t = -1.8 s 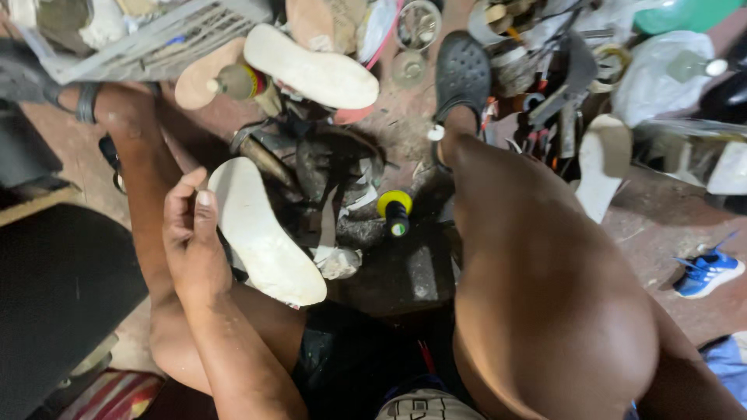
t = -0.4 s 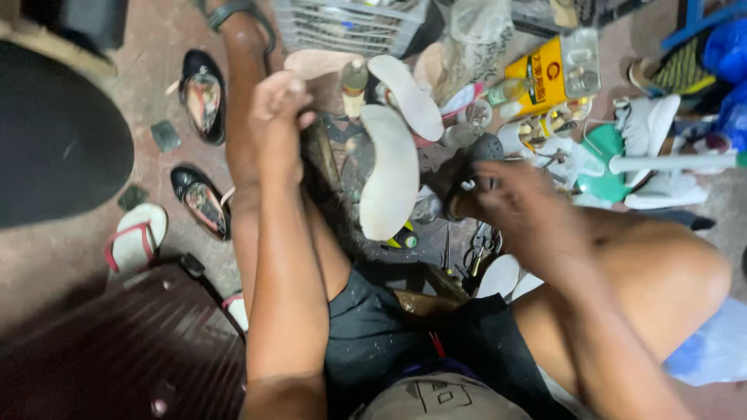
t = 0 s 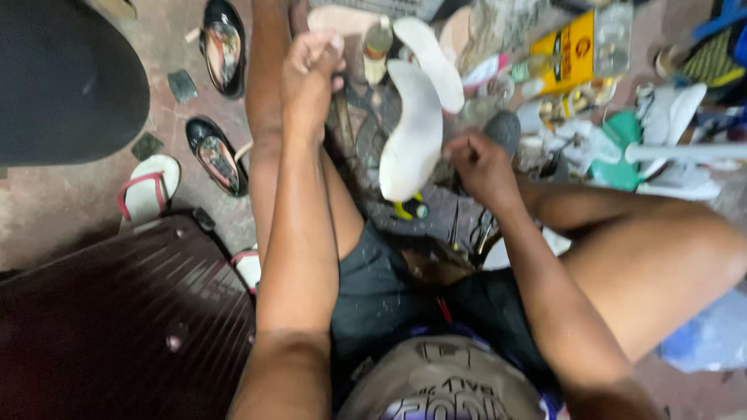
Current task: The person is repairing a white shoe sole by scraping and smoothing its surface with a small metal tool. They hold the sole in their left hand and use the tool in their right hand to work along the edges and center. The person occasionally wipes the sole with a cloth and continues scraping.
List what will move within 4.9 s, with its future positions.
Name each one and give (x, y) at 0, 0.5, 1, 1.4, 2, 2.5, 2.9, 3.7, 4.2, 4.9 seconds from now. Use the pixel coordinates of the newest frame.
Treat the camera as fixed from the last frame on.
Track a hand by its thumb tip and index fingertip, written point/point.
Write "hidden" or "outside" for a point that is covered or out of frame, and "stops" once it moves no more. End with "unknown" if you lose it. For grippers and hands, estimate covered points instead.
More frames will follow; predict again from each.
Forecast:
white cloth rag: hidden (471, 217) (522, 198) (517, 216) (525, 209) (519, 188) (540, 192) (581, 191) outside (521, 148)
left hand: (335, 43)/(335, 38) (380, 172)/(375, 148) (490, 254)/(497, 241) (524, 191)/(537, 193) (493, 224)/(508, 204) (525, 209)/(535, 193) (551, 216)/(575, 166) (582, 187)/(631, 173) (498, 165)/(490, 143) (476, 139)/(464, 100)
right hand: (450, 154)/(451, 150) (507, 224)/(502, 219) (623, 209)/(619, 201) (512, 256)/(501, 237) (563, 197)/(549, 198) (525, 190)/(518, 177) (555, 195)/(560, 179) (586, 186)/(574, 156) outside (525, 150)/(525, 140)

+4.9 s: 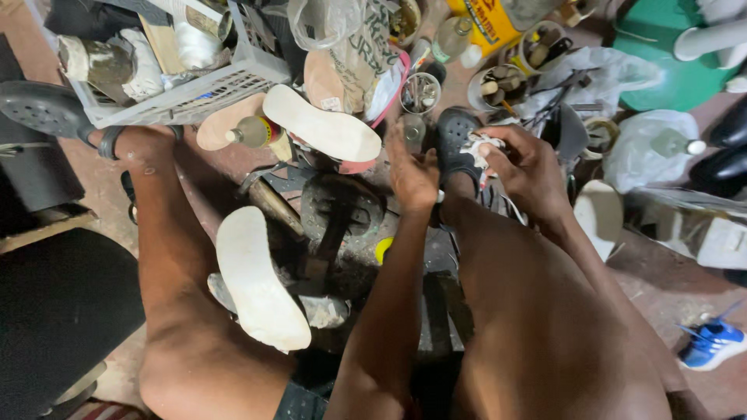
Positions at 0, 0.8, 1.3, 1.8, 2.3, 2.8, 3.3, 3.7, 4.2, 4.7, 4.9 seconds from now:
white shoe sole: (257, 280) (257, 280) (257, 280) (257, 280) (257, 280) (257, 280) (257, 280) (260, 273) (300, 264) (266, 272) (290, 256)
white cloth rag: (481, 152) (414, 145) (410, 157) (411, 161) (416, 148) (452, 134) (466, 139) (471, 94) (533, 166) (310, 266) (313, 266)
small clear glass bottle: (412, 129) (416, 170) (412, 182) (413, 182) (409, 168) (413, 148) (408, 141) stops
left hand: (434, 149)/(395, 116) (437, 186)/(391, 155) (436, 203)/(398, 186) (436, 203)/(398, 187) (427, 182)/(395, 157) (430, 160)/(399, 136) (434, 197)/(406, 167) (302, 311)/(307, 300) (307, 287)/(305, 300) (311, 295)/(287, 273) (275, 275)/(281, 253)
right hand: (486, 153)/(483, 137) (424, 150)/(412, 137) (411, 157)/(408, 153) (411, 159)/(409, 155) (420, 147)/(411, 140) (461, 129)/(452, 122) (477, 129)/(470, 125) (488, 85)/(477, 94) (573, 172)/(535, 139) (314, 266)/(296, 251) (321, 275)/(312, 258)

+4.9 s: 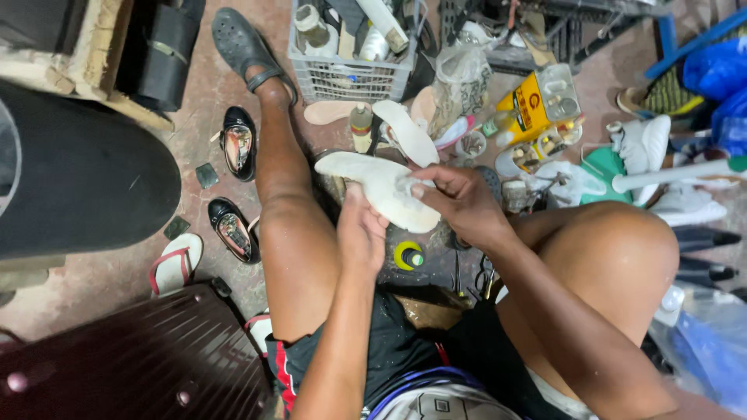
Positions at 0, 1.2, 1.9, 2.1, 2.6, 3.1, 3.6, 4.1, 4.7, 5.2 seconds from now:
white shoe sole: (379, 187) (365, 156) (374, 179) (374, 180) (376, 161) (364, 152) (380, 156) (383, 160) (360, 163) (357, 169)
white cloth rag: (410, 187) (391, 188) (396, 168) (391, 171) (416, 175) (379, 192) (408, 218) (396, 213) (436, 192) (430, 209)
left hand: (365, 194)/(373, 182) (357, 157)/(364, 162) (358, 167)/(360, 162) (367, 168)/(360, 163) (368, 155)/(357, 166) (350, 144)/(360, 161) (351, 145)/(359, 157) (379, 149)/(343, 133) (360, 163)/(337, 122) (355, 167)/(334, 132)
right hand: (416, 192)/(409, 183) (387, 194)/(389, 185) (391, 176)/(390, 162) (387, 176)/(388, 163) (409, 181)/(416, 170) (377, 194)/(379, 184) (411, 218)/(412, 209) (392, 218)/(397, 205) (439, 195)/(448, 187) (426, 214)/(429, 202)

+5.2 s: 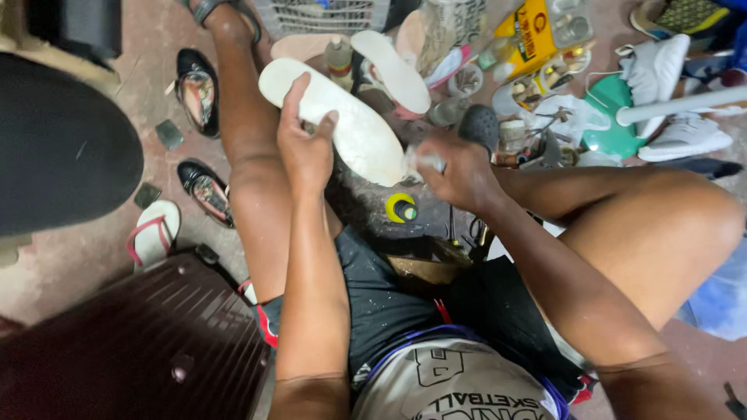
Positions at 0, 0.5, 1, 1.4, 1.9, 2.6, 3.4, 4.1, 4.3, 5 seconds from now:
white shoe sole: (338, 119) (339, 120) (344, 127) (351, 130) (355, 120) (332, 134) (349, 156) (344, 166) (344, 185) (365, 151)
white cloth rag: (423, 161) (398, 161) (378, 136) (395, 195) (364, 182) (558, 161) hidden hidden hidden hidden
left hand: (335, 117)/(307, 76) (335, 116)/(306, 78) (346, 125)/(327, 83) (349, 120)/(327, 82) (338, 116)/(333, 94) (307, 143)/(277, 80) (345, 148)/(326, 134) (340, 160)/(327, 132) (332, 147)/(326, 143) (361, 118)/(349, 113)
right hand: (418, 168)/(421, 153) (396, 166)/(394, 158) (369, 137)/(379, 124) (395, 200)/(397, 190) (370, 191)/(368, 181) (563, 170)/(575, 150) (477, 193)/(479, 190) (495, 183)/(490, 189) (547, 181)/(535, 187) (429, 163)/(436, 148)

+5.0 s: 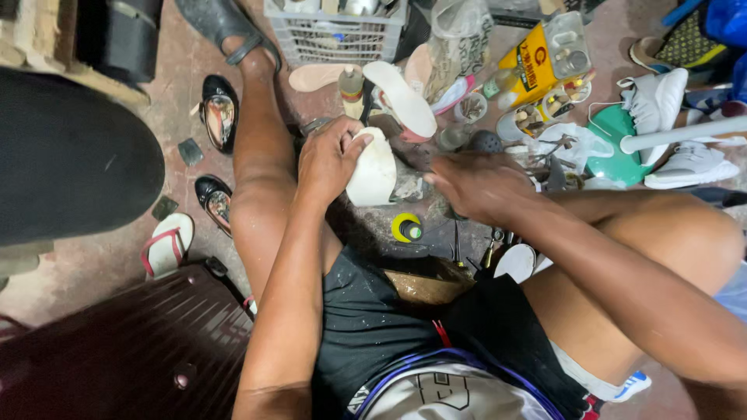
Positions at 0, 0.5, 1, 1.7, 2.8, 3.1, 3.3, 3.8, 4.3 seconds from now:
metal scraping tool: (418, 175) (388, 149) (389, 170) (385, 146) (389, 154) (388, 157) (379, 154) (378, 156) (387, 182)
left hand: (370, 138)/(358, 133) (374, 133)/(361, 130) (368, 138)/(356, 138) (374, 133)/(365, 126) (372, 136)/(365, 140) (372, 136)/(366, 143) stops
right hand: (432, 181)/(440, 168) (401, 159)/(407, 150) (397, 170)/(407, 163) (398, 155)/(404, 145) (401, 161)/(407, 153) (401, 160)/(408, 152) (389, 158)/(399, 149) (396, 158)/(404, 153) (401, 172)/(406, 171)

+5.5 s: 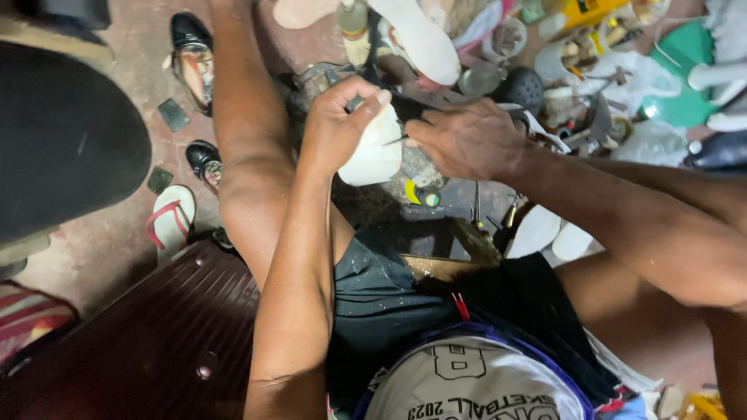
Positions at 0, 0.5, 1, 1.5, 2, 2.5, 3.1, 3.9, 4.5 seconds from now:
metal scraping tool: (397, 140) (403, 126) (395, 126) (401, 125) (399, 126) (397, 135) (401, 144) (402, 118) (415, 121)
left hand: (386, 97)/(379, 104) (385, 97)/(380, 104) (388, 101)/(382, 107) (388, 100)/(381, 106) (387, 99)/(382, 105) (385, 99)/(381, 105) (383, 97)/(378, 104) (386, 94)/(380, 96) (404, 103)/(388, 95)

